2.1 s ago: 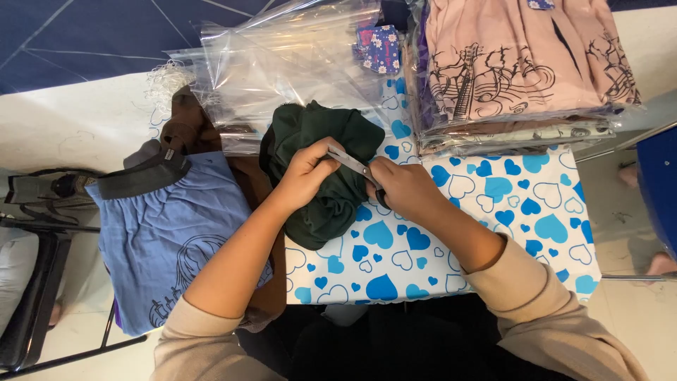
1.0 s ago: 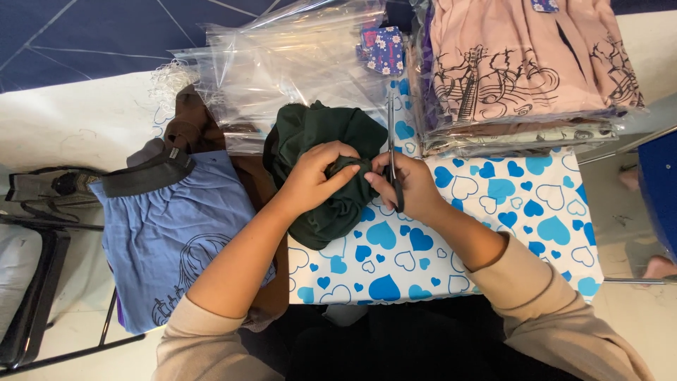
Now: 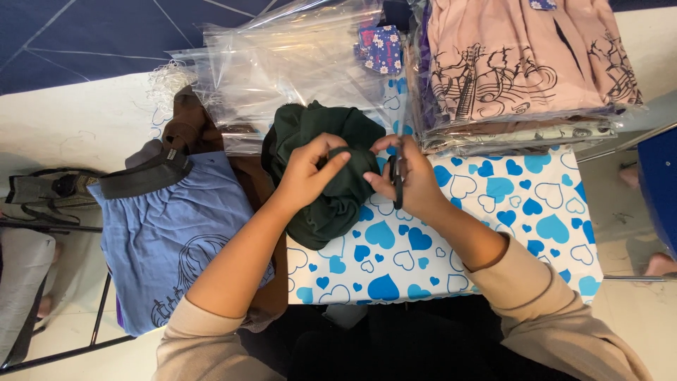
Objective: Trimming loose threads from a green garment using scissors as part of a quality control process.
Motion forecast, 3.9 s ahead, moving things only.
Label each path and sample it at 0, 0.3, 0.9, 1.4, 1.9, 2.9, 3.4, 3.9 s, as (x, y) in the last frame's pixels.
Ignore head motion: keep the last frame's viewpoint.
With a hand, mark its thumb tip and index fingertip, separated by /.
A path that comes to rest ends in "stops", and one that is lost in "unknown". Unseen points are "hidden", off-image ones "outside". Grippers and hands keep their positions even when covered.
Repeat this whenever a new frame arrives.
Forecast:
black-handled scissors: (400, 157) (406, 143) (403, 151) (386, 158) (385, 159) (397, 153) (404, 152) (378, 165)
left hand: (344, 154)/(349, 150) (320, 140)/(327, 139) (336, 145)/(335, 158) (348, 161)/(330, 168) (349, 159)/(335, 163) (345, 152)/(350, 150) (346, 152)/(352, 150) (305, 124)/(315, 122)
right hand: (368, 174)/(379, 147) (386, 159)/(389, 136) (382, 165)/(379, 144) (371, 176)/(371, 170) (367, 177)/(370, 170) (378, 166)/(376, 171) (384, 159)/(380, 159) (361, 185)/(356, 170)

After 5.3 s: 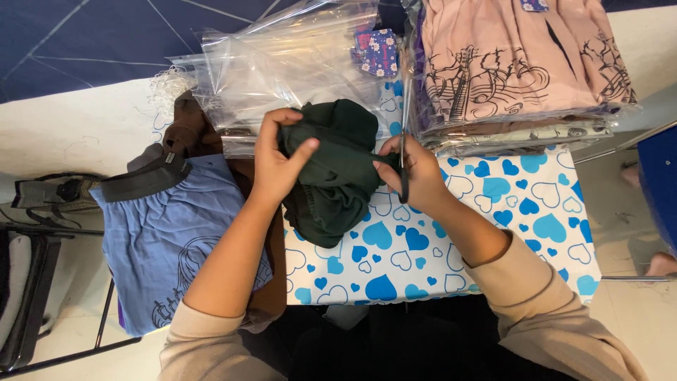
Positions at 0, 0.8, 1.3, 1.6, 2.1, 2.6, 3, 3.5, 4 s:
black-handled scissors: (404, 150) (382, 169) (412, 140) (377, 165) (386, 165) (394, 155) (383, 165) (384, 168) (384, 162)
left hand: (317, 141)/(296, 116) (333, 163)/(334, 166) (238, 120)/(257, 124) (295, 135)/(304, 142) (316, 157)/(317, 161) (315, 157)/(320, 161) (328, 160)/(323, 159) (343, 168)/(331, 156) (339, 155)/(328, 154)
right hand: (378, 163)/(381, 152) (369, 179)/(365, 157) (389, 148)/(392, 140) (357, 177)/(357, 157) (360, 179)/(359, 162) (372, 172)/(365, 151) (360, 187)/(360, 168) (363, 179)/(363, 165) (365, 174)/(365, 167)

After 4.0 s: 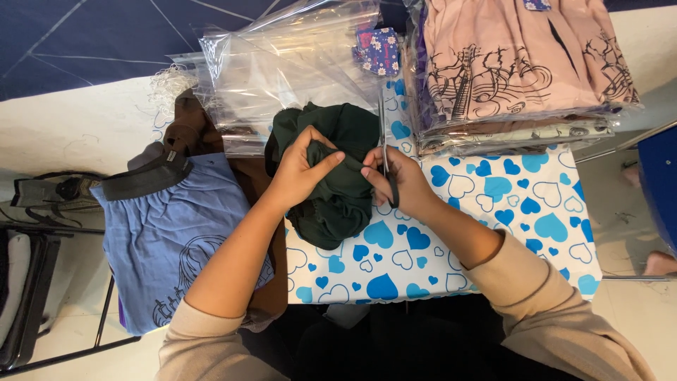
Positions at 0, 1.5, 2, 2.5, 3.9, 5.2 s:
black-handled scissors: (385, 161) (390, 157) (385, 165) (394, 158) (369, 175) (365, 176)
left hand: (340, 153)/(329, 152) (277, 114)/(279, 126) (314, 136)/(281, 110) (363, 174)/(369, 159) (349, 166)/(354, 167) (346, 172)/(354, 173)
right hand: (366, 172)/(366, 165) (375, 180)/(370, 164) (371, 178)/(367, 168) (375, 169)/(377, 156) (369, 198)/(375, 186) (377, 188)/(378, 181)

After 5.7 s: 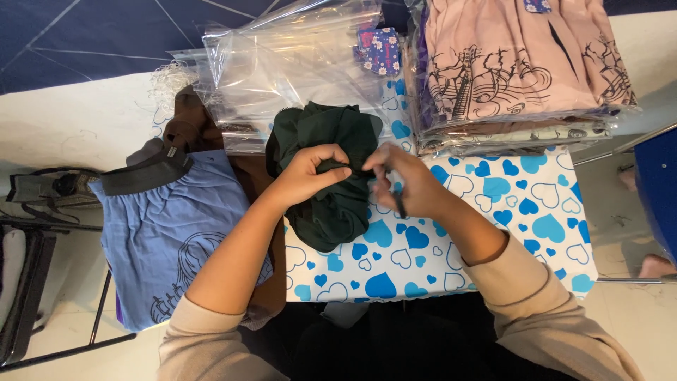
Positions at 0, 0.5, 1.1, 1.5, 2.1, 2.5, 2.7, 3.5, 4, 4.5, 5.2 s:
dark green garment: (329, 184) (331, 176) (330, 183) (329, 185) (329, 186) (331, 185) (330, 185) (334, 180) (340, 176) (340, 179) (338, 181)
black-handled scissors: (387, 178) (391, 161) (367, 170) (361, 171) (361, 174) (364, 172) (367, 168) (407, 153) (415, 144) (382, 180) (363, 172)
left hand: (347, 167)/(349, 168) (359, 179)/(359, 174) (349, 163)/(354, 166) (345, 167)/(347, 165) (345, 170)/(351, 167) (344, 166)/(351, 164) (348, 164)/(349, 163) (342, 155)/(350, 152) (334, 147)/(343, 145) (337, 152)/(337, 148) (341, 163)/(331, 172)
right hand: (371, 188)/(365, 169) (370, 172)/(365, 158) (360, 191)/(362, 181) (370, 188)/(371, 178) (375, 190)/(373, 182) (366, 191)/(364, 179) (366, 184)/(366, 170) (381, 160)/(374, 136) (390, 152)/(399, 144) (365, 181)/(367, 174) (359, 189)/(367, 185)

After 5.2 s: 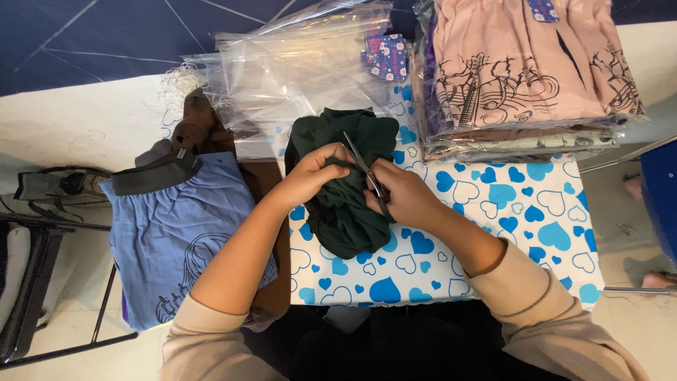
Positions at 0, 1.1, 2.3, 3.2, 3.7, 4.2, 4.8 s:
black-handled scissors: (369, 176) (385, 168) (395, 162) (407, 158) (400, 161) (392, 161) (398, 160)
left hand: (347, 167)/(337, 175) (344, 160)/(337, 160) (341, 169)/(340, 167) (342, 162)/(343, 160) (329, 151)/(334, 150) (331, 152)/(342, 135) (330, 149)/(338, 137)
right hand: (364, 192)/(373, 189) (384, 171)/(385, 166) (376, 177)/(366, 156) (386, 171)/(384, 166) (380, 176)/(376, 162) (377, 180)/(371, 171) (380, 176)/(377, 172)

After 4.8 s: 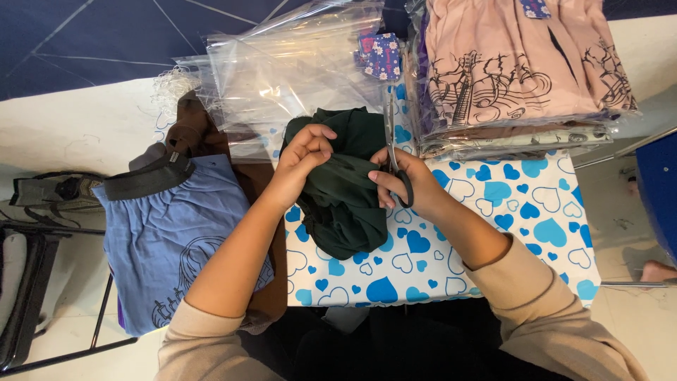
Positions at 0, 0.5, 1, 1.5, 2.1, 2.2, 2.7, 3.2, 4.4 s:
black-handled scissors: (391, 159) (391, 159) (381, 161) (390, 157) (390, 168) (382, 170) (366, 172) (370, 164) (382, 165)
left hand: (324, 149)/(331, 137) (354, 185)/(352, 155) (328, 150)/(338, 151) (321, 146)/(333, 146) (313, 134)/(326, 133) (318, 137)/(330, 134) (313, 136)/(322, 135) (323, 144)/(333, 144) (331, 148)/(344, 142)
right hand: (374, 175)/(371, 172) (374, 179)/(369, 165) (371, 185)/(365, 175) (373, 172)/(371, 176) (368, 182)/(371, 177) (365, 182)/(366, 175) (364, 185)/(366, 174) (376, 173)/(371, 155) (366, 182)/(362, 171)

